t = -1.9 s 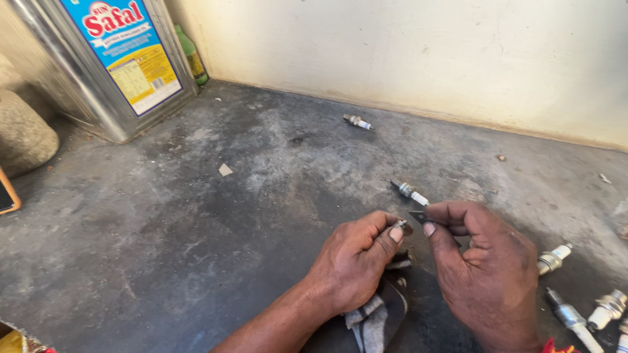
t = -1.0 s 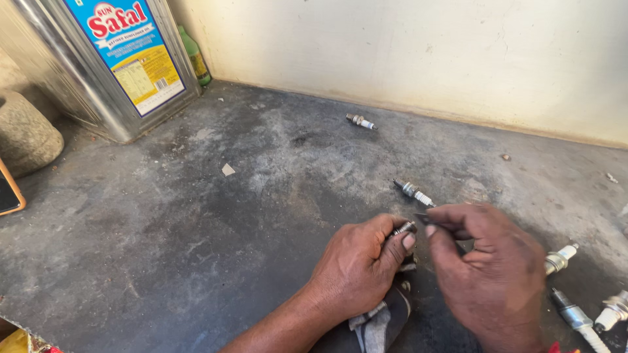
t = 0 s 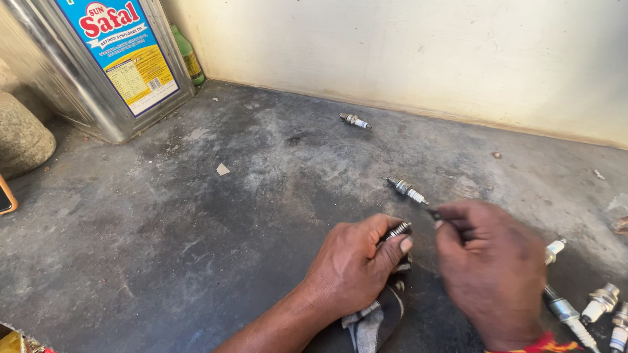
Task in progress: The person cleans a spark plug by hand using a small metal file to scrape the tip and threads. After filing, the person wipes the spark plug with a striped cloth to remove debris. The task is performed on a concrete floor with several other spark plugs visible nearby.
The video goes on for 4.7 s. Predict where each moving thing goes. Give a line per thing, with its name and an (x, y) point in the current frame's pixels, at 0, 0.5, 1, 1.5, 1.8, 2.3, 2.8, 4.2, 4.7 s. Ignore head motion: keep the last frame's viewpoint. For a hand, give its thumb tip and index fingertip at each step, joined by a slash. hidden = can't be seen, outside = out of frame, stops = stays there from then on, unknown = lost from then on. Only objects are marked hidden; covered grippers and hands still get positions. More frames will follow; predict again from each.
flat metal blade: (433, 214) (411, 221) (411, 220) (420, 216) (412, 219) (414, 213) (413, 216) (444, 207) (427, 211)
left hand: (408, 242)/(401, 240) (411, 239)/(403, 233) (409, 242)/(403, 237) (412, 239)/(405, 236) (412, 237)/(406, 236) (407, 226)/(406, 235) (407, 226)/(406, 248) (402, 222)/(406, 244) (406, 227)/(406, 245)
right hand: (445, 218)/(441, 208) (420, 227)/(424, 214) (423, 227)/(424, 215) (428, 220)/(432, 211) (421, 225)/(423, 214) (426, 221)/(431, 209) (423, 224)/(428, 209) (452, 212)/(454, 203) (436, 218)/(435, 209)

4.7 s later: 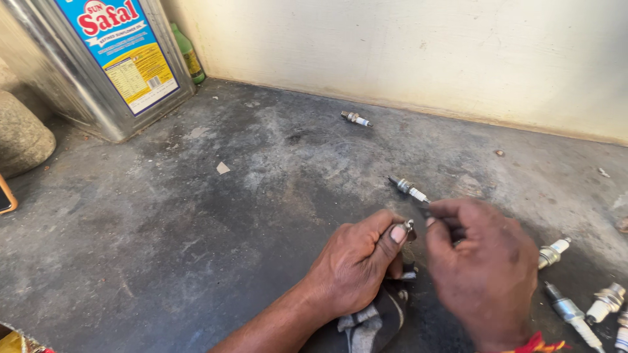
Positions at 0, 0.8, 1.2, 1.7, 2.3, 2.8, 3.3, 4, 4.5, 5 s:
spark plug: (406, 227) (401, 223) (402, 224) (400, 223) (397, 225) (398, 226) (397, 223) (336, 183) (405, 240) (390, 242)
striped cloth: (374, 317) (373, 313) (374, 312) (374, 310) (374, 310) (374, 309) (374, 308) (344, 267) (299, 218) (299, 218)
flat metal blade: (426, 211) (407, 215) (416, 215) (413, 219) (410, 220) (409, 223) (413, 220) (425, 220) (433, 220) (419, 223)
left hand: (405, 226)/(405, 245) (401, 228)/(403, 229) (405, 232)/(403, 228) (399, 224)/(402, 224) (399, 228)/(402, 222) (399, 230)/(402, 224) (394, 227)/(398, 223) (340, 180)/(335, 169) (405, 252)/(400, 236) (387, 257)/(381, 239)
right hand: (435, 217)/(434, 208) (421, 221)/(427, 212) (426, 218)/(428, 201) (423, 221)/(425, 212) (420, 222)/(423, 213) (417, 223)/(418, 217) (424, 221)/(423, 213) (373, 260)/(371, 246) (438, 227)/(437, 207) (424, 227)/(429, 209)

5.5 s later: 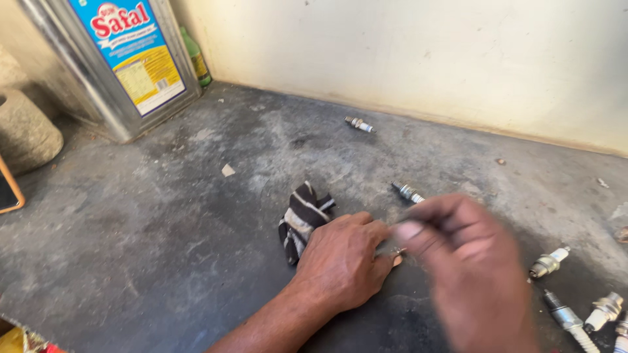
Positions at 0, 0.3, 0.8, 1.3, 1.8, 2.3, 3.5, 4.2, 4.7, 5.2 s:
spark plug: (394, 252) (396, 246) (395, 246) (394, 248) (394, 247) (394, 248) (406, 245) (401, 249) (403, 249) (400, 244)
small black-handled wire brush: (502, 295) (502, 295) (502, 295) (502, 295) (502, 295) (467, 268) (426, 251) (417, 257) (431, 259) (422, 257)
left hand: (393, 262)/(385, 241) (400, 257)/(389, 247) (402, 257)/(387, 247) (402, 262)/(390, 246) (399, 259)/(390, 243) (396, 262)/(387, 246) (399, 245)/(387, 246) (399, 239)/(384, 244) (400, 243)/(383, 246) (399, 248)/(386, 239)
right hand: (407, 234)/(409, 225) (412, 262)/(390, 242) (418, 259)/(393, 243) (375, 254)/(361, 237) (517, 247)/(540, 235) (456, 270)/(450, 262) (438, 263)/(436, 244) (427, 270)/(426, 255) (435, 269)/(437, 256) (428, 272)/(428, 256)

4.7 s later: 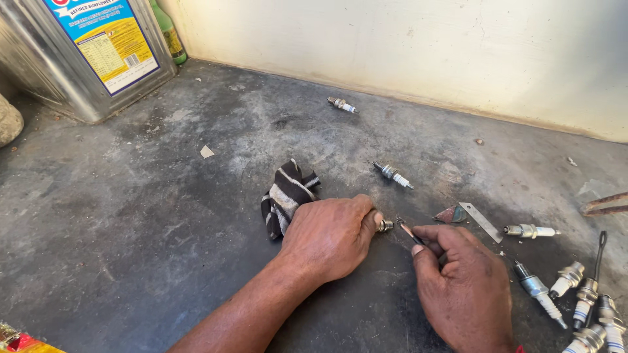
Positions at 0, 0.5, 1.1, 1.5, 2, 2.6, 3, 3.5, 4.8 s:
small black-handled wire brush: (410, 233) (402, 231) (394, 245) (400, 235) (406, 232) (402, 237) (407, 231) (412, 229) (395, 240)
right hand: (414, 243)/(417, 231) (408, 246)/(408, 231) (405, 260)/(401, 248) (410, 248)/(406, 234) (409, 238)/(409, 223) (407, 251)/(405, 234) (413, 241)/(411, 227) (419, 236)/(419, 224) (403, 250)/(400, 236)

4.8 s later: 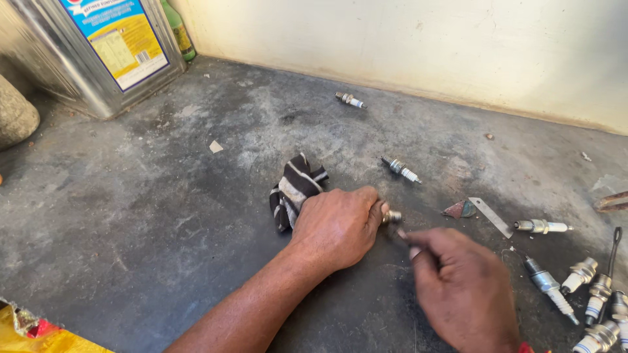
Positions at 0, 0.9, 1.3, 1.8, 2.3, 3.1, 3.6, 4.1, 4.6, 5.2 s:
small black-handled wire brush: (403, 235) (413, 228) (420, 230) (419, 225) (406, 240) (398, 246) (413, 233) (426, 228) (409, 234) (414, 233)
left hand: (385, 205)/(368, 213) (388, 208)/(369, 217) (388, 207)/(370, 214) (387, 225)/(377, 212) (394, 210)/(372, 218) (394, 212)/(372, 221) (393, 210)/(371, 220) stops
right hand: (412, 245)/(409, 232) (423, 241)/(421, 233) (429, 239)/(429, 232) (429, 237)/(425, 227) (422, 254)/(412, 249) (413, 267)/(402, 255) (417, 239)/(416, 226) (432, 237)/(435, 227) (417, 245)/(418, 239) (418, 238)/(417, 229)

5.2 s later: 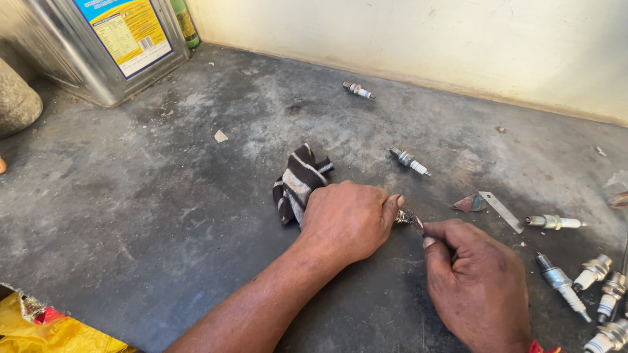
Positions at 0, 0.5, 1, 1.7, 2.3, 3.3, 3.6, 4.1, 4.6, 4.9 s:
spark plug: (403, 217) (403, 217) (403, 224) (395, 221) (395, 219) (396, 220) (397, 226) (395, 223) (402, 228) (393, 232)
small black-handled wire brush: (421, 227) (423, 231) (419, 229) (422, 230) (431, 221) (416, 229) (417, 225) (414, 225) (430, 227) (405, 231)
left hand: (400, 201)/(377, 216) (400, 204)/(375, 220) (396, 207)/(378, 210) (392, 226)/(384, 215) (396, 229)/(388, 219) (398, 226)/(387, 215) (397, 232)/(391, 220) (393, 233)/(386, 219) (404, 238)/(391, 220) (395, 241)/(388, 224)
right hand: (425, 232)/(424, 224) (431, 240)/(432, 236) (423, 234)/(424, 227) (431, 238)/(431, 233) (445, 240)/(441, 231) (424, 240)/(426, 232) (427, 233)/(426, 229) (424, 245)/(422, 231) (440, 237)/(436, 224) (410, 244)/(412, 233)

